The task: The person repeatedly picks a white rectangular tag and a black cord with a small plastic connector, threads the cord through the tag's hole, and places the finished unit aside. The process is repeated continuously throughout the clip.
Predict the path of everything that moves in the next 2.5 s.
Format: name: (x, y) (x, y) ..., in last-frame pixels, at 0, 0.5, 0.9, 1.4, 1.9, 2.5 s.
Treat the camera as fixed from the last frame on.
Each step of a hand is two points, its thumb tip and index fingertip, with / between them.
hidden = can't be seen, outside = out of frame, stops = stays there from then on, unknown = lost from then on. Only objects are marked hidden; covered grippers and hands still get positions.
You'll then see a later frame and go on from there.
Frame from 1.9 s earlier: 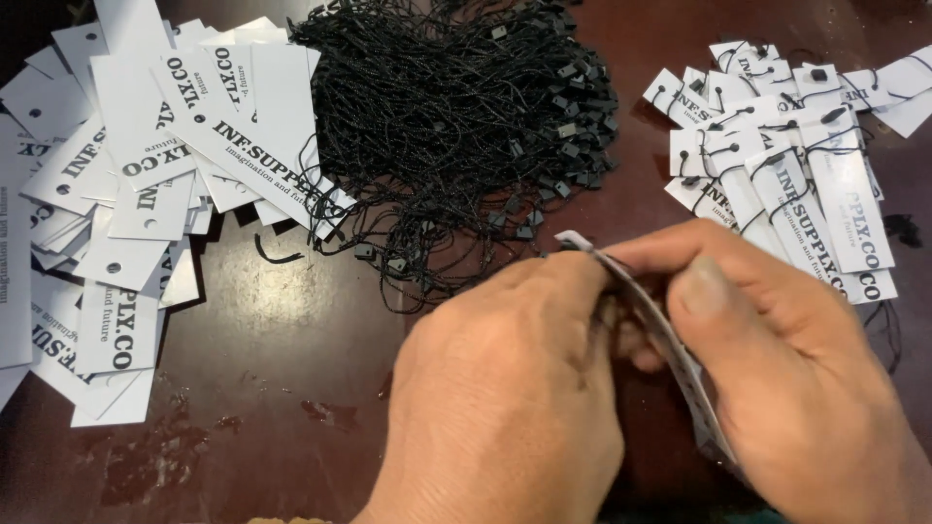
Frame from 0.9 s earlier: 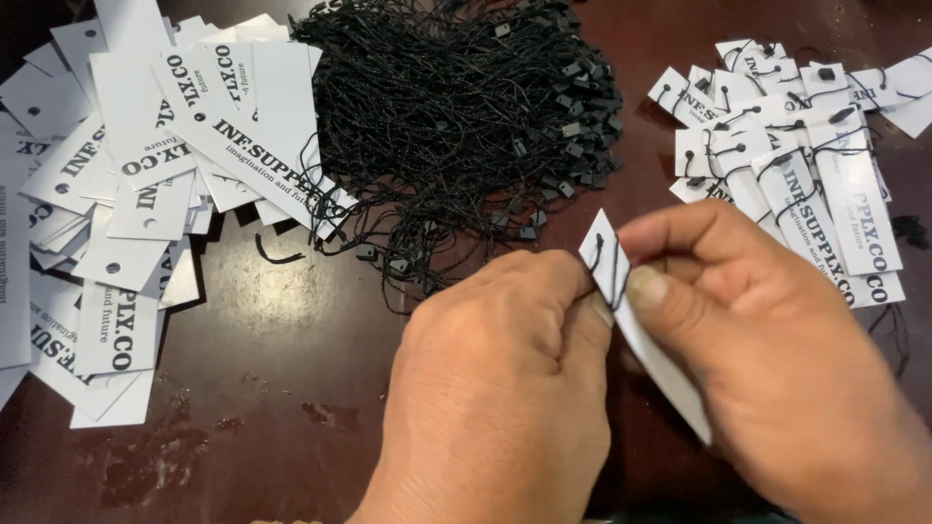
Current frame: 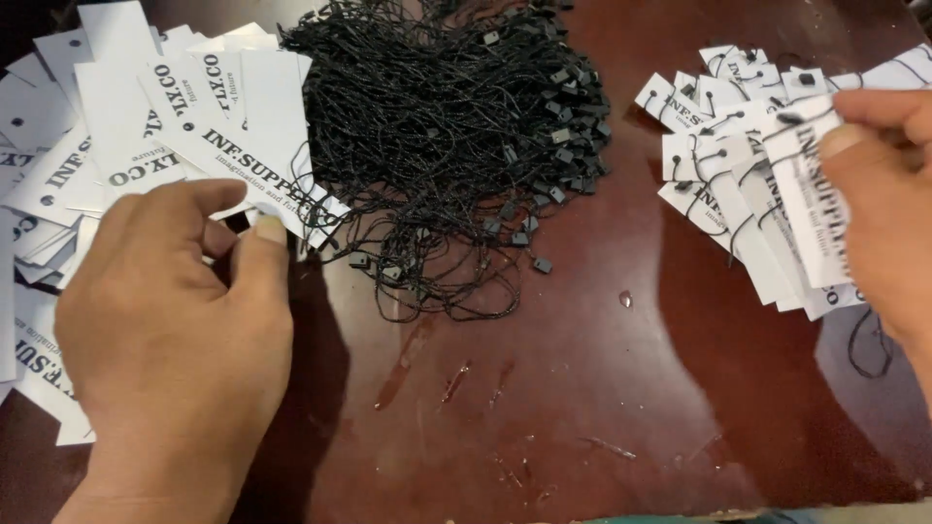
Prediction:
white tag with black cord attached: (813, 192) (801, 222) stops
black cord with plastic connector: (502, 277) (502, 277) (528, 270) (622, 201) (615, 225) (605, 260)
left hand: (265, 230)/(247, 220) (285, 246)/(266, 223) (334, 239)/(314, 207) (511, 183)/(521, 198) (612, 229)/(596, 244) (557, 261)/(537, 260)
right hand: (839, 135)/(862, 90) (562, 281)/(548, 249) (560, 263)/(577, 273) (695, 199)/(698, 175) (604, 251)/(582, 154) (639, 271)/(621, 258)

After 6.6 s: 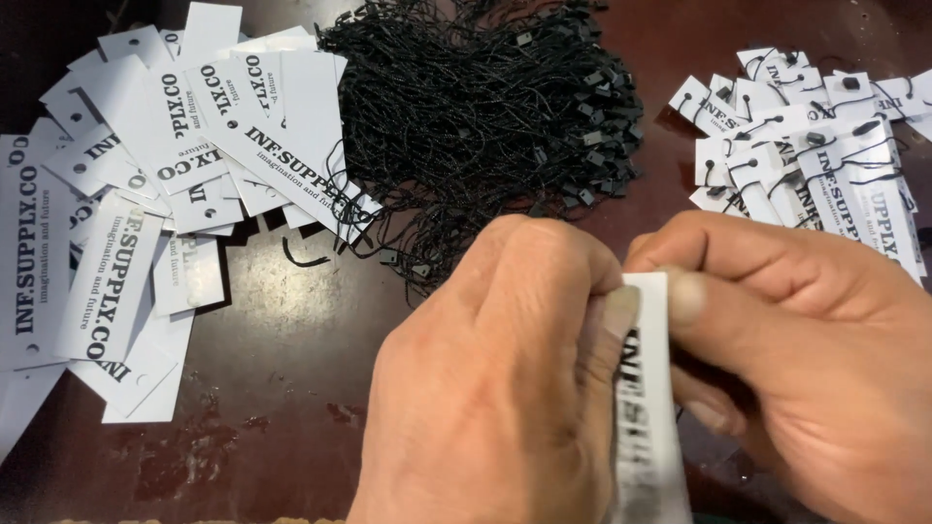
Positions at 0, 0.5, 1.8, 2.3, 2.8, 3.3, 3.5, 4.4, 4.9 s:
black cord with plastic connector: hidden (583, 241) (688, 244) (627, 293) (653, 264) (684, 265) (682, 289) (675, 270) (730, 312)
white printed rectangular tag: (645, 396) (632, 320) (748, 327) (688, 377) (702, 352) (721, 353) (712, 357) (702, 345) (756, 387)
left hand: (616, 303)/(591, 300) (482, 174)/(482, 193) (617, 332)/(573, 347) (605, 320)/(586, 336) (631, 290)/(622, 321) (667, 303)/(638, 334) (665, 308)/(640, 331) (647, 307)/(616, 334) (715, 331)/(676, 347)
right hand: (659, 284)/(618, 310) (653, 271)/(639, 274) (737, 219)/(701, 228) (656, 284)/(607, 274) (681, 271)/(661, 237) (696, 287)/(672, 247) (704, 292)/(631, 285) (694, 275)/(706, 251) (726, 308)/(664, 331)

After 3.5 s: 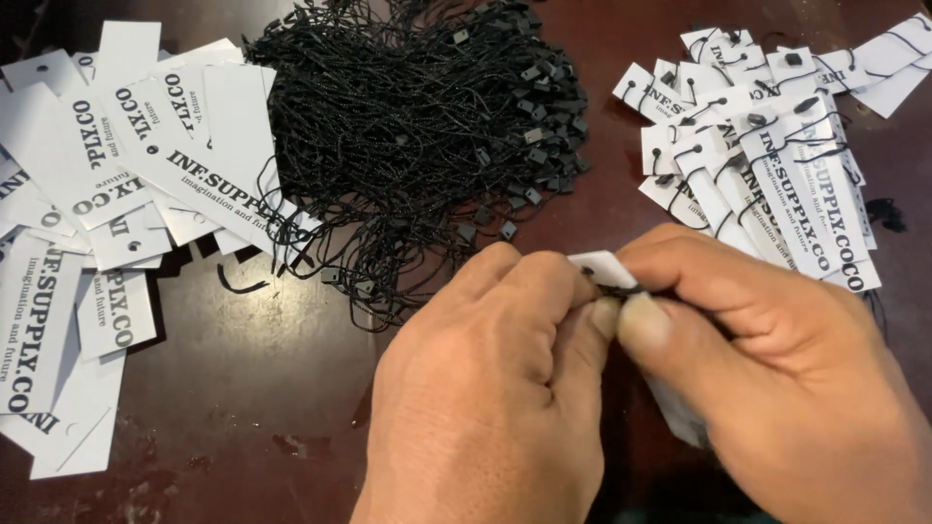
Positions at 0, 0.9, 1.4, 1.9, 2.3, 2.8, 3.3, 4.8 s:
black cord with plastic connector: (617, 290) (614, 268) (670, 308) (813, 185) (797, 189) stops
white printed rectangular tag: (652, 357) (645, 344) (720, 377) (843, 236) (811, 230) stops
black cord with plastic connector: hidden hidden hidden hidden hidden (484, 251) (500, 267) (524, 255)
left hand: (606, 308)/(584, 333) (587, 309)/(561, 338) (661, 326)/(625, 345) (399, 267)/(401, 264) (349, 260)/(353, 252) (356, 275)/(354, 263) (356, 276)/(354, 268) (490, 223)/(492, 239)
right hand: (641, 291)/(575, 286) (642, 269)/(652, 244) (671, 302)/(617, 327) (844, 170)/(825, 176) (573, 257)/(548, 213) (513, 240)/(508, 221) (522, 232)/(534, 254) (540, 258)/(545, 255)

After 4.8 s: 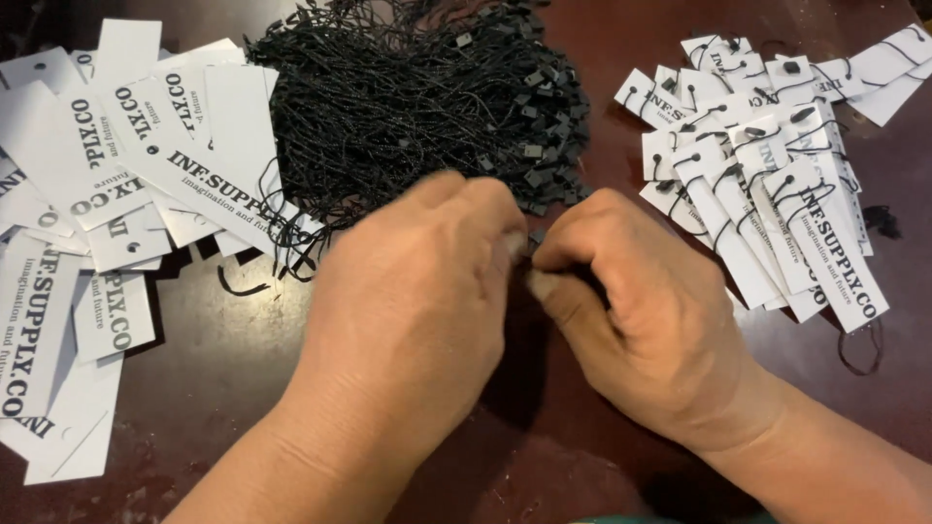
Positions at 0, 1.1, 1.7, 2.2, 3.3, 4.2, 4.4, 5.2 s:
black cord with plastic connector: (527, 262) hidden hidden (525, 355) (545, 333) (560, 310) (563, 305) (601, 247)
white printed rectangular tag: (226, 192) (226, 192) (226, 192) (226, 192) hidden (567, 307) (602, 411) (680, 287)
left hand: (494, 230)/(495, 246) (678, 363)/(646, 332) (543, 336)/(550, 309) (194, 153)/(111, 142) unknown
right hand: (544, 266)/(549, 262) (687, 277)/(637, 243) (568, 344)/(542, 351) (536, 348)/(550, 368) (559, 329)/(563, 348) (575, 298)/(579, 306) (578, 297)/(573, 312) (646, 274)/(623, 265)

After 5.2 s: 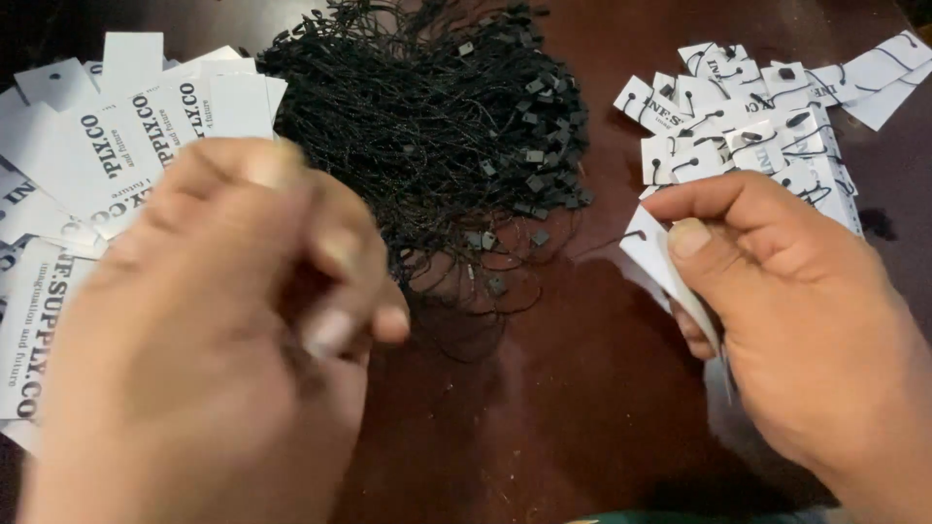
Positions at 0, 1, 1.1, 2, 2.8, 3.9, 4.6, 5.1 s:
black cord with plastic connector: (600, 245) (635, 242) (645, 237) (663, 227) (656, 248) (732, 237) (756, 215) (773, 199)
white printed rectangular tag: (679, 284) (668, 308) (686, 305) (712, 320) (674, 326) (742, 313) (772, 272) (796, 240)
left hand: (488, 253)/(492, 261) (602, 290)/(596, 291) (616, 270)/(623, 271) (606, 254)/(628, 255) (599, 241)/(626, 252) (650, 221)/(654, 232) (320, 288)/(322, 282) (314, 290)/(321, 286)
right hand: (645, 270)/(622, 263) (651, 259)/(627, 260) (673, 251)/(647, 232) (678, 269)/(658, 248) (653, 355)/(638, 260) (710, 245)/(709, 234) (788, 167)/(809, 111) (504, 285)/(487, 259)

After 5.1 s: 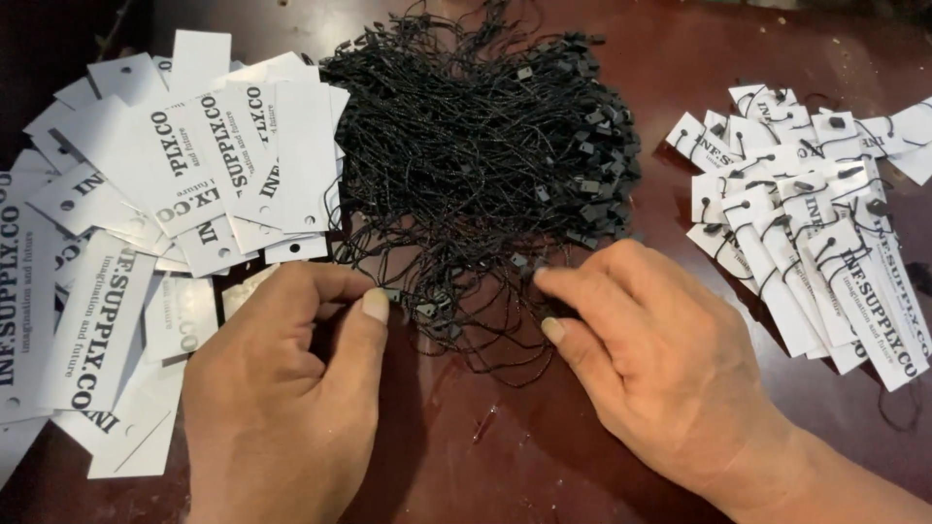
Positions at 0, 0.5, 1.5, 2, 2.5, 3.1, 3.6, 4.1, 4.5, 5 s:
black cord with plastic connector: (524, 313) (553, 315) (604, 283) (690, 229) (601, 319) (629, 382) (604, 364) (608, 370) stops
white rectangular tag, blank side showing: (303, 156) (303, 156) (303, 156) (303, 156) (303, 156) (303, 156) (303, 156) (305, 149) (262, 146) (379, 164)
left hand: (366, 304)/(370, 299) (371, 307)/(371, 301) (568, 294)/(581, 308) (643, 274)/(650, 296) (488, 244)/(498, 222) (613, 362)/(602, 329) (579, 328)/(587, 321) (293, 193)/(224, 190) (305, 209)/(221, 207) (303, 177)/(292, 164)
right hand: (555, 314)/(539, 286) (577, 304)/(580, 318) (625, 282)/(603, 249) (732, 197)/(754, 172) (735, 288)/(715, 248) (628, 394)/(583, 322) (596, 348)/(576, 344) (607, 312)/(606, 321) (604, 321)/(603, 334) (609, 319)/(602, 325)

